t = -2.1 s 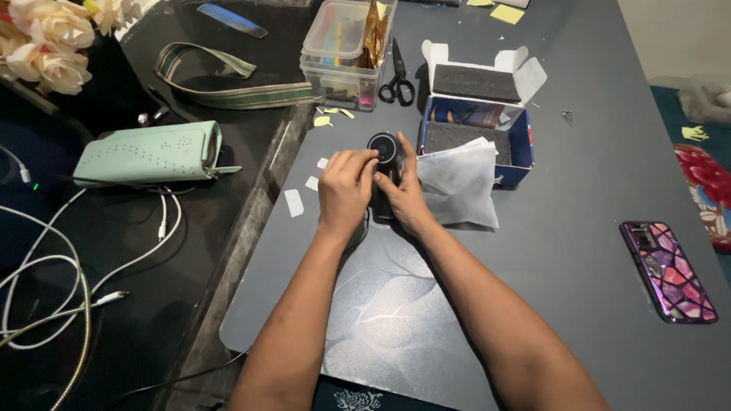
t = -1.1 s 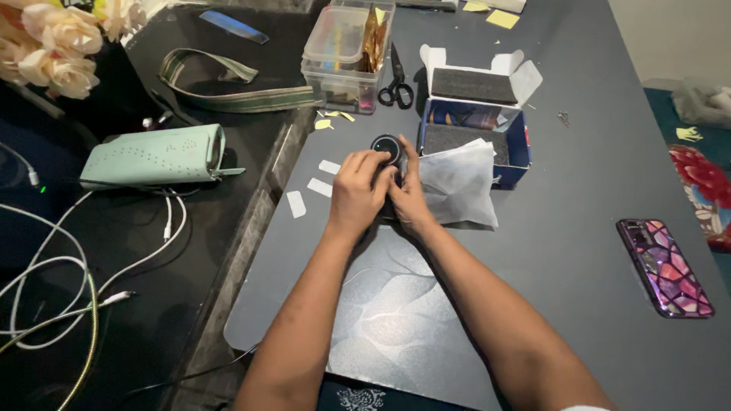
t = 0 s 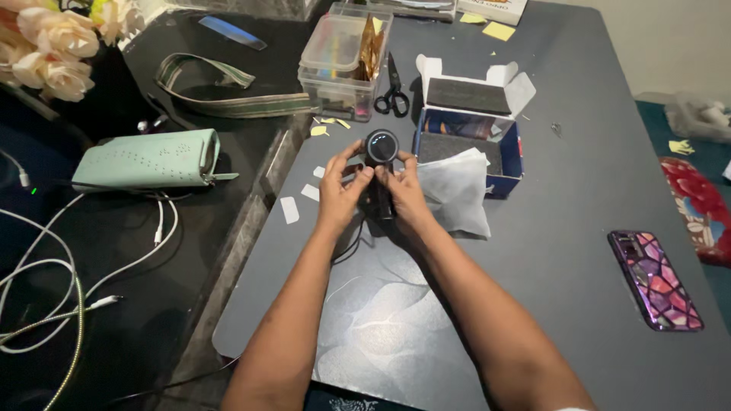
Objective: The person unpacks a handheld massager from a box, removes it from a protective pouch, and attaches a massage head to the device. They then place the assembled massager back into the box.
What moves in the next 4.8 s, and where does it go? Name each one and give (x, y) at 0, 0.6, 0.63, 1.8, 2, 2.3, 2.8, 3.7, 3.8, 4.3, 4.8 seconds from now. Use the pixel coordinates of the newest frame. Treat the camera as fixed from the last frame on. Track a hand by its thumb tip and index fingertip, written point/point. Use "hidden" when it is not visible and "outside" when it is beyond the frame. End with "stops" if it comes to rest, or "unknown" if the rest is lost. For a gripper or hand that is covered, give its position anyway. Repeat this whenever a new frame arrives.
black handheld massager: (382, 167) (376, 159) (375, 161) (365, 166) (361, 166) (331, 172) (323, 170) (330, 167) (330, 168) (359, 159) (359, 161)
translucent white pouch: (453, 193) (453, 193) (453, 193) (453, 193) (453, 193) (453, 193) (434, 208) (461, 137) (460, 121) (433, 157) (416, 160)
blue cardboard box with white lid: (469, 145) (469, 145) (469, 145) (469, 145) (469, 145) (469, 145) (452, 150) (426, 161) stops
thin black cable: (355, 244) (355, 249) (356, 249) (355, 249) (356, 248) (361, 235) (352, 237) (347, 236) (347, 235) (361, 223) (363, 221)
left hand: (369, 172)/(358, 144) (353, 162)/(343, 144) (353, 162)/(342, 143) (348, 163)/(334, 135) (367, 178)/(344, 135) (346, 170)/(349, 152) (326, 162)/(345, 158) (350, 175)/(304, 142) (352, 174)/(305, 139) (378, 174)/(338, 124) (379, 173)/(345, 128)
right hand: (381, 170)/(391, 155) (404, 156)/(366, 167) (403, 157)/(365, 167) (353, 195)/(372, 157) (365, 198)/(379, 146) (409, 183)/(411, 154) (414, 212)/(413, 176) (499, 118)/(504, 119) (505, 114)/(510, 118) (464, 151)/(465, 144) (446, 169)/(439, 140)

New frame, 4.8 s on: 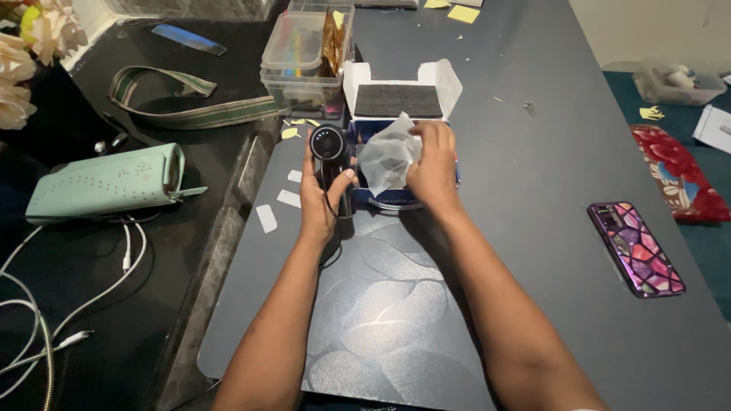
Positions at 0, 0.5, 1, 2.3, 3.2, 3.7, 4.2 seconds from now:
black handheld massager: (330, 162) (334, 161) (332, 159) (325, 157) (318, 154) (321, 151) (345, 143)
translucent white pouch: (388, 156) (384, 156) (375, 162) (378, 175) (373, 170) (363, 178) (363, 178)
thin black cable: (337, 225) (339, 225) (337, 225) (332, 228) (331, 225) (334, 205) (340, 225)
left hand: (352, 172)/(313, 129) (354, 172)/(331, 137) (353, 170)/(333, 140) (342, 166)/(332, 147) (340, 162)/(331, 147) (340, 159)/(295, 135) (333, 163)/(310, 126)
right hand: (422, 162)/(411, 133) (375, 170)/(390, 169) (383, 173)/(379, 138) (391, 198)/(396, 155) (405, 181)/(394, 156) (348, 178)/(341, 165) (343, 177)/(354, 138)

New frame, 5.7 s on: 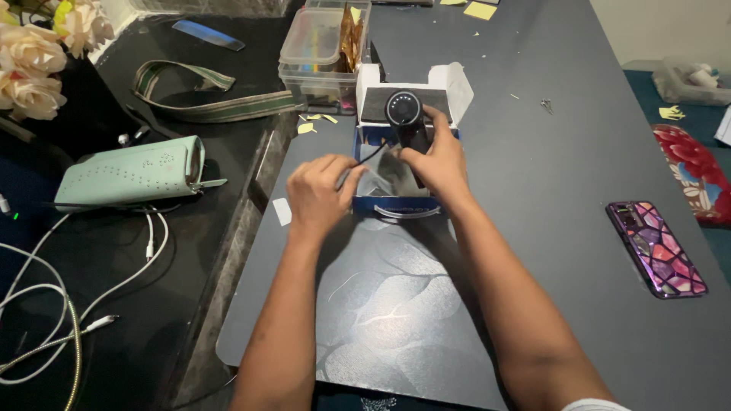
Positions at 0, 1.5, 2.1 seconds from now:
black handheld massager: (409, 127) (422, 130) (373, 145)
blue cardboard box with white lid: (407, 161) (407, 161) (388, 166)
thin black cable: (358, 166) (362, 161) (314, 155)
left hand: (363, 167)/(352, 167) (361, 183)/(365, 164) (326, 172)/(323, 158)
right hand: (399, 154)/(424, 109) (407, 151)/(427, 127) (365, 173)/(377, 146)

